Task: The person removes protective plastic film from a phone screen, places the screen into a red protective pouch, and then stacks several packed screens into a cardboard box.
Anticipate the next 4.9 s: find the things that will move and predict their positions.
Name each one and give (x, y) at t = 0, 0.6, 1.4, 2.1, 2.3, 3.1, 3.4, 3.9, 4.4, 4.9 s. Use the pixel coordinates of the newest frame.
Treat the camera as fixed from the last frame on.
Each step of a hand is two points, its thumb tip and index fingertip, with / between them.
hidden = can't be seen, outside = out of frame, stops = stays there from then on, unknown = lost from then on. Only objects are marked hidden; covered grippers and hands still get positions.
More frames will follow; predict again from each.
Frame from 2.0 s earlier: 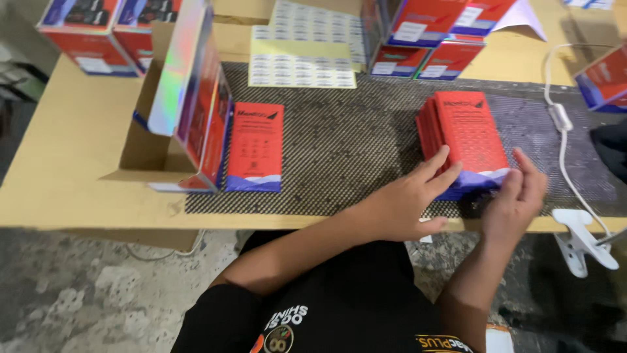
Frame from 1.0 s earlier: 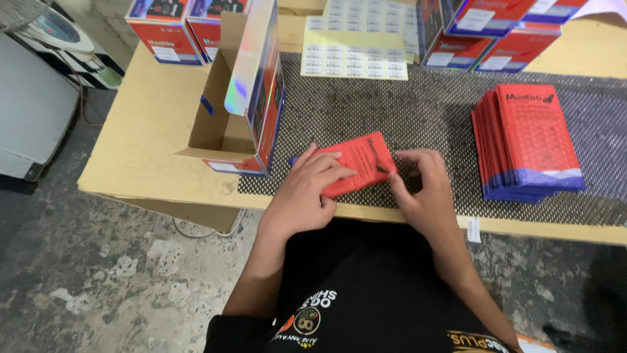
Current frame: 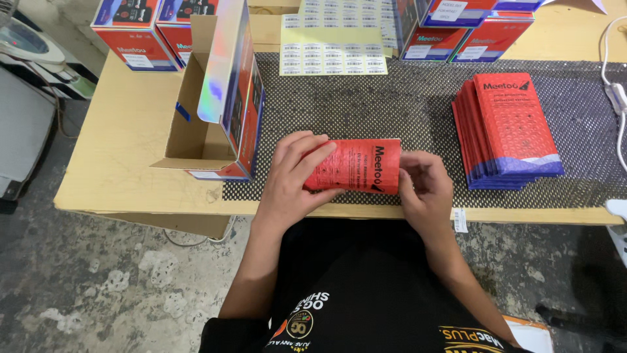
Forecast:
red padded pouch: (348, 165) (352, 169) (353, 175) (341, 160) (330, 148) (346, 163) (321, 156) stops
phone screen: hidden hidden hidden (413, 167) (409, 157) (397, 187) (392, 201) (391, 150) (391, 117) (384, 120)
left hand: (345, 190)/(335, 146) (347, 199)/(338, 137) (349, 201)/(340, 145) (343, 185)/(326, 134) (332, 174)/(312, 125) (340, 195)/(344, 153) (340, 192)/(363, 174) (347, 180)/(368, 163) (350, 152)/(369, 132) (345, 158)/(361, 136)
right hand: (401, 168)/(404, 155) (407, 175)/(410, 171) (387, 187)/(377, 187) (438, 172)/(418, 175) (457, 167)/(441, 157) (457, 166)/(448, 179) (444, 166)/(432, 186) (429, 175)/(411, 167) (402, 161)/(380, 167) (382, 171)/(376, 175)

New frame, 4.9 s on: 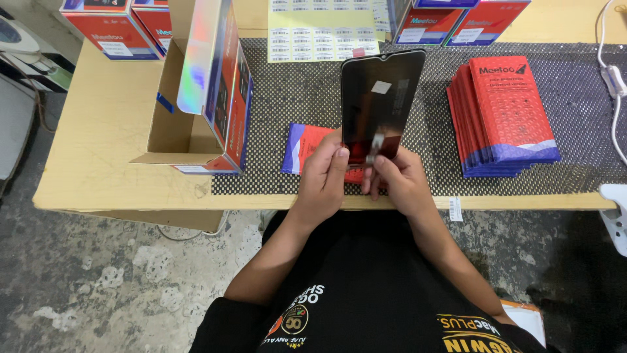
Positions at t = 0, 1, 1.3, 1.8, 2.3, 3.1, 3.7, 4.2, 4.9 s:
phone screen: (378, 106) (358, 97) (369, 101) (372, 110) (372, 107) (371, 109) (368, 111) (351, 105) (317, 92)
left hand: (339, 146)/(355, 124) (342, 153)/(361, 128) (352, 176)/(365, 124) (365, 186)/(370, 129) (364, 184)/(368, 126) (364, 186)/(368, 132) (355, 165)/(363, 128) (338, 151)/(350, 124) (327, 146)/(334, 125)
right hand: (377, 159)/(370, 164) (360, 179)/(362, 163) (361, 186)/(358, 178) (371, 186)/(367, 184) (364, 185)/(367, 193) (361, 188)/(364, 194) (363, 183)/(367, 192) (349, 194)/(350, 190) (366, 181)/(362, 172)

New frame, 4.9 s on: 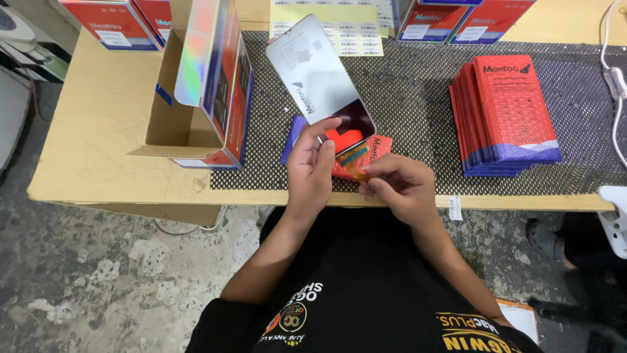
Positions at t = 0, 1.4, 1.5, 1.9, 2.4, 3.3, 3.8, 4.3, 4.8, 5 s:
phone screen: (321, 88) (354, 108) (356, 110) (358, 110) (362, 112) (363, 114) (361, 114) (351, 113) (392, 114) (393, 118)
left hand: (330, 143)/(337, 122) (336, 157)/(357, 136) (338, 158)/(359, 137) (345, 173)/(360, 135) (350, 182)/(361, 135) (360, 177)/(361, 137) (360, 174)/(361, 136) (357, 165)/(310, 111) (383, 175)/(378, 129) (370, 180)/(336, 123)
right hand: (369, 180)/(364, 170) (359, 191)/(356, 168) (354, 190)/(353, 164) (350, 175)/(358, 153) (353, 177)/(359, 156) (361, 178)/(362, 163) (361, 178)/(362, 163) (365, 161)/(378, 112) (388, 143)/(398, 111) (394, 149)/(404, 115)

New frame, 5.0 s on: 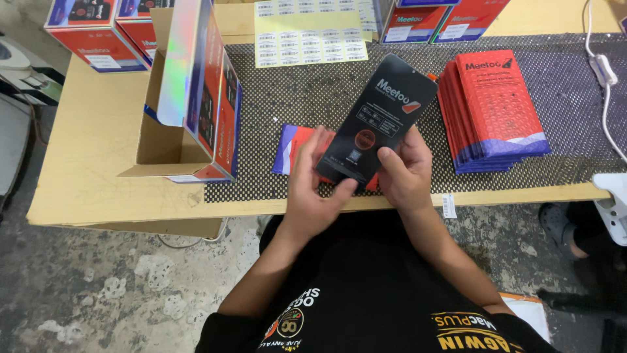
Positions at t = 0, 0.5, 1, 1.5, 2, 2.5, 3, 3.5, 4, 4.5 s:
phone screen: (377, 121) (389, 140) (384, 137) (387, 143) (384, 142) (380, 147) (367, 146) (368, 151) (377, 157) (380, 161)
clear printed protective film: (377, 121) (389, 140) (384, 137) (389, 155) (386, 154) (380, 170) (363, 191) (373, 215) (378, 222) (374, 225)
left hand: (358, 184)/(321, 129) (351, 187)/(349, 165) (350, 192)/(342, 163) (339, 186)/(328, 159) (337, 181)/(327, 155) (325, 175)/(310, 141) (305, 163)/(296, 146) (307, 183)/(291, 152) (307, 191)/(289, 158) (308, 190)/(290, 157)
right hand: (382, 151)/(389, 117) (456, 109)/(462, 104) (430, 124)/(437, 125) (432, 184)/(441, 182) (434, 181)/(439, 177) (433, 199)/(436, 195) (431, 205)/(430, 204) (444, 211)/(440, 209) (457, 222)/(454, 221) (461, 233)/(459, 229)

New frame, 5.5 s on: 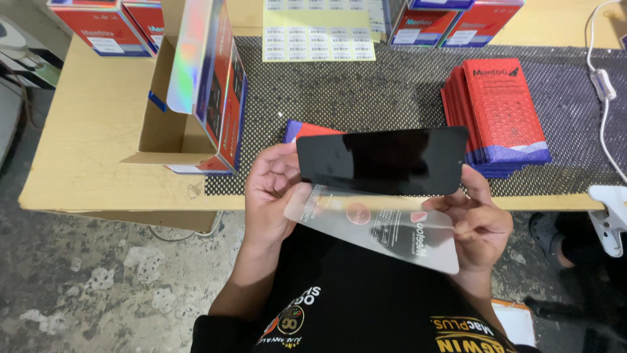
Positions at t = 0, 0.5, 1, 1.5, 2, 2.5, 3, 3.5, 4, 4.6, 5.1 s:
phone screen: (382, 161) (369, 169) (369, 183) (372, 185) (382, 185) (392, 175) (400, 168) (359, 154) (376, 157) stops
clear printed protective film: (372, 223) (369, 169) (369, 183) (372, 183) (382, 175) (392, 158) (399, 152) (359, 154) (376, 156) (376, 157) (382, 161)
left hand: (310, 183)/(291, 143) (310, 177)/(313, 159) (305, 168)/(312, 170) (316, 174)/(320, 174) (324, 179)/(325, 185) (326, 159)/(325, 173) (320, 150)/(324, 156) (286, 143)/(291, 150) (310, 159)/(311, 160) (327, 165)/(325, 163) (326, 164)/(324, 161)
right hand: (456, 236)/(456, 234) (459, 192)/(462, 183) (437, 201)/(447, 198) (442, 185)/(447, 187) (460, 170)/(467, 173) (480, 152)/(484, 155) (502, 157)/(509, 160) (509, 164)/(522, 165) (451, 155)/(451, 154) (436, 162)/(455, 155) (452, 179)/(481, 175)

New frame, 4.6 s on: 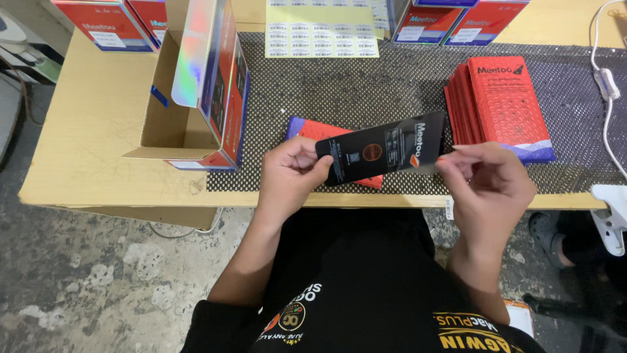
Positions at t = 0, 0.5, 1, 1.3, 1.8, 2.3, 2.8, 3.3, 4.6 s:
phone screen: (380, 149) (383, 149) (376, 137) (379, 139) (364, 112) (378, 122) (373, 125) stops
clear printed protective film: (380, 150) (386, 155) (376, 137) (379, 139) (364, 112) (378, 122) (373, 125) stops
left hand: (330, 158)/(328, 156) (329, 157)/(327, 154) (326, 154)/(324, 150) (325, 158)/(326, 147) (327, 158)/(316, 145) (366, 173)/(347, 157) (377, 162)/(360, 129) (358, 144)/(362, 140) (354, 144)/(367, 138)
right hand: (440, 155)/(460, 149) (456, 172)/(486, 169) (444, 179)/(440, 160) (378, 213)/(383, 147) (423, 167)/(424, 136) (363, 157)/(369, 144) (390, 150)/(370, 143) (384, 148)/(367, 135) (388, 153)/(371, 139)

